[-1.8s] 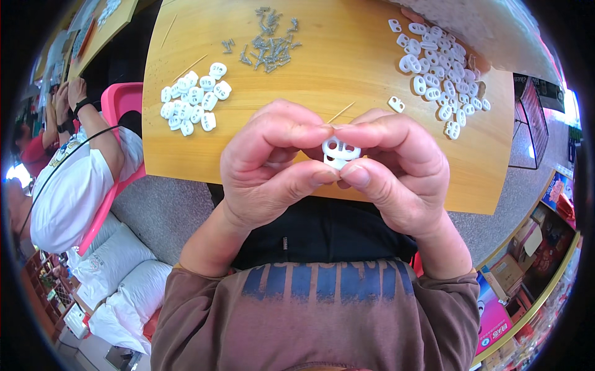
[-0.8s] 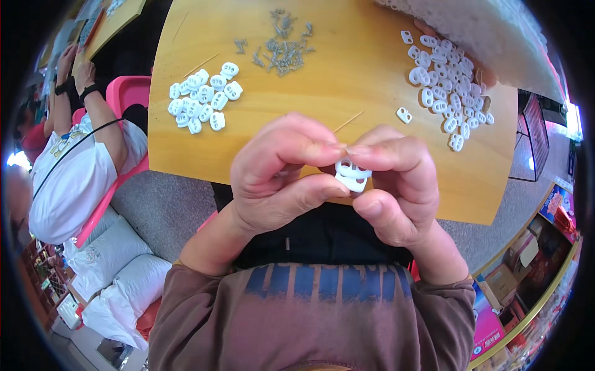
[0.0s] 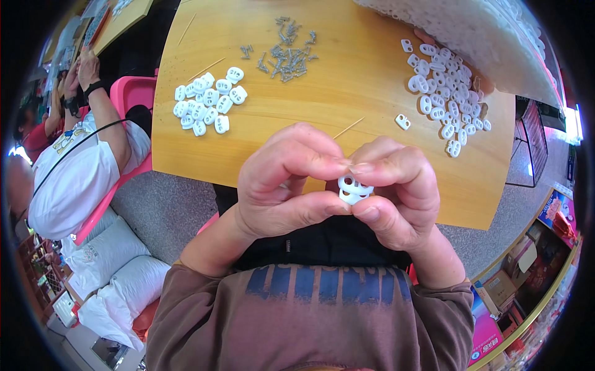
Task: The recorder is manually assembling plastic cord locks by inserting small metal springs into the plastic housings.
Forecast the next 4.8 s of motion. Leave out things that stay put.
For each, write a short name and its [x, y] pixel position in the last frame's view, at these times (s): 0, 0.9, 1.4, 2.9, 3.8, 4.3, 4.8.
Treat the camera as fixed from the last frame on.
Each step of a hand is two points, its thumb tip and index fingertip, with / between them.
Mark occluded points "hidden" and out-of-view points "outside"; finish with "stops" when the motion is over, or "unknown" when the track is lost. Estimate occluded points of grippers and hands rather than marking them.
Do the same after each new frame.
white two-hole cord lock: [354, 189] [352, 196] [357, 180] [358, 172] [358, 169] [330, 110] [211, 84]
left hand: [344, 210]/[342, 171] [344, 214]/[339, 183] [345, 201]/[341, 168] [347, 195]/[344, 155] [343, 177]/[349, 150] [300, 132]/[302, 108] [203, 99]/[200, 89]
right hand: [349, 210]/[361, 173] [355, 219]/[362, 190] [354, 198]/[367, 160] [359, 197]/[369, 160] [366, 185]/[372, 159] [372, 176]/[374, 149] [362, 187]/[361, 177]

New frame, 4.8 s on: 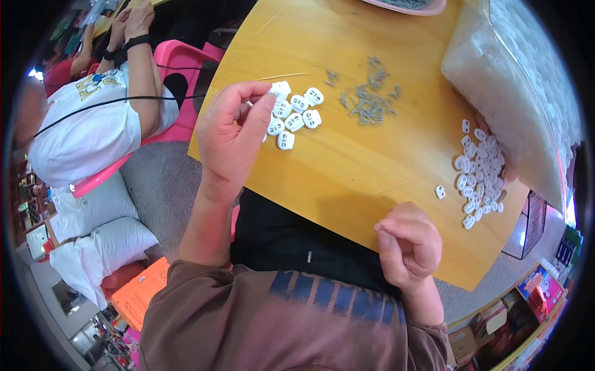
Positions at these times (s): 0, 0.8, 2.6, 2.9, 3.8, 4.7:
white cord lock plunger: [440, 192] [440, 192] [396, 218] [393, 223] [331, 185] [330, 185]
left hand: [267, 102]/[267, 91] [418, 192]/[436, 188] [398, 202]/[404, 207] [372, 213]/[380, 212] [310, 175]/[319, 167] [321, 179]/[327, 169]
right hand: [386, 228]/[390, 221] [347, 268]/[358, 263] [387, 231]/[406, 203] [376, 225]/[388, 214] [373, 152]/[377, 139] [403, 128]/[402, 114]

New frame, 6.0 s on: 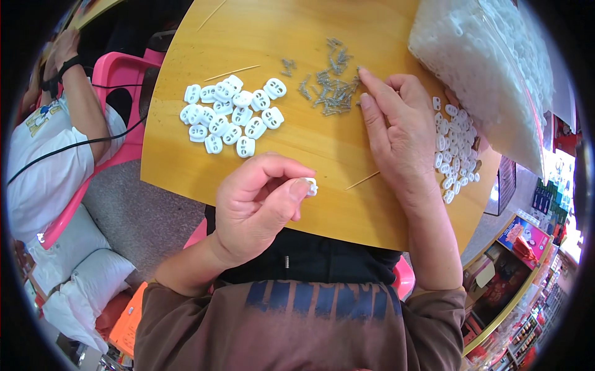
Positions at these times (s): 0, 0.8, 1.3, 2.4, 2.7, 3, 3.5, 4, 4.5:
small metal spring: hidden hidden hidden [299, 75] [299, 75] [299, 75] [319, 93] [341, 116] [365, 145]
small metal spring: [360, 70] [364, 61] [368, 58] stops
right hand: [370, 101]/[369, 80] [372, 81]/[373, 64] [335, 108]/[326, 91] [327, 124]/[328, 120] [332, 114]/[332, 105] [330, 79]/[323, 67] [328, 80]/[327, 76] [316, 68]/[316, 63] [369, 148]/[371, 140]

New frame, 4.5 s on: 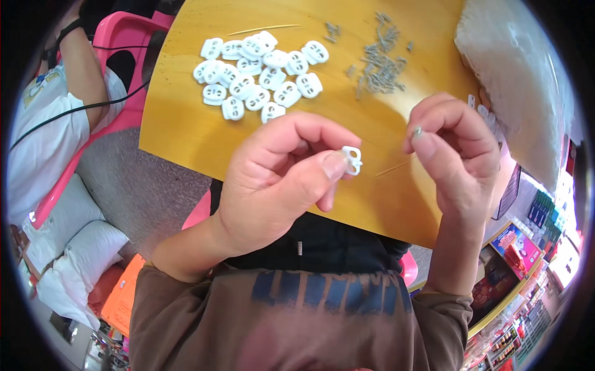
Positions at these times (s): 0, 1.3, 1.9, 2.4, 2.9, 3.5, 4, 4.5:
white cord lock plunger: [351, 160] [410, 178] [433, 190] [425, 180] [416, 166] [411, 162] [406, 159] [410, 171]
small metal spring: [417, 133] [409, 179] [432, 194] [431, 187] [428, 171] [417, 164] [411, 162] hidden
left hand: [337, 158]/[351, 145] [400, 174]/[415, 160] [422, 187]/[437, 173] [413, 182]/[426, 165] [410, 168]/[415, 147] unknown
right hand: [419, 137]/[421, 128] [415, 191]/[414, 180] [441, 203]/[440, 195] [439, 196]/[438, 190] [444, 175]/[429, 173] [430, 169]/[426, 160] [421, 170]/[420, 163] [417, 178]/[414, 176]

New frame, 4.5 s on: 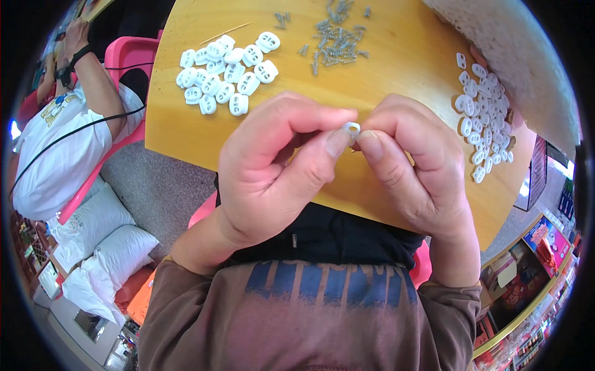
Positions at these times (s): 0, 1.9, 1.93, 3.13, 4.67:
white cord lock plunger: [351, 133] [340, 140] [340, 139] [326, 130] [345, 142]
small metal spring: hidden hidden hidden [342, 130] [363, 141]
white oval cord lock housing: hidden hidden hidden [462, 106] [390, 139]
left hand: [335, 140]/[344, 116] [328, 142]/[335, 120] [329, 142]/[337, 121] [312, 130]/[323, 115] [346, 153]/[345, 121]
right hand: [365, 141]/[370, 142] [360, 138]/[363, 133] [358, 138]/[362, 134] [470, 115]/[475, 101] [407, 146]/[377, 101]

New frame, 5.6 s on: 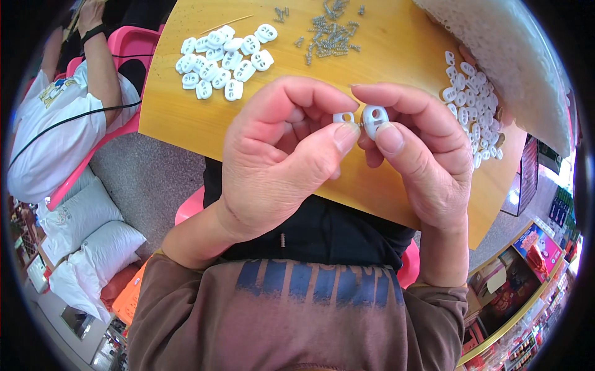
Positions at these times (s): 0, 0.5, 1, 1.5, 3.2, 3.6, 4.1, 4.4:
white cord lock plunger: [345, 124] [345, 126] [356, 125] [357, 130] [366, 168] [364, 170] [366, 178] [368, 179]
white oval cord lock housing: [376, 122] [368, 123] [378, 121] [375, 123] [373, 150] [369, 153] [371, 159] [373, 161]
left hand: [345, 136]/[345, 108] [341, 132]/[344, 108] [346, 146]/[353, 101] [347, 154]/[346, 103] [353, 189]/[348, 123] [350, 187]/[342, 134] [350, 199]/[344, 139] [350, 201]/[344, 143]
right hand: [390, 132]/[364, 92] [375, 138]/[377, 103] [393, 144]/[387, 99] [396, 140]/[382, 105] [379, 200]/[375, 136] [372, 199]/[371, 140] [373, 211]/[373, 145] [374, 210]/[374, 145]

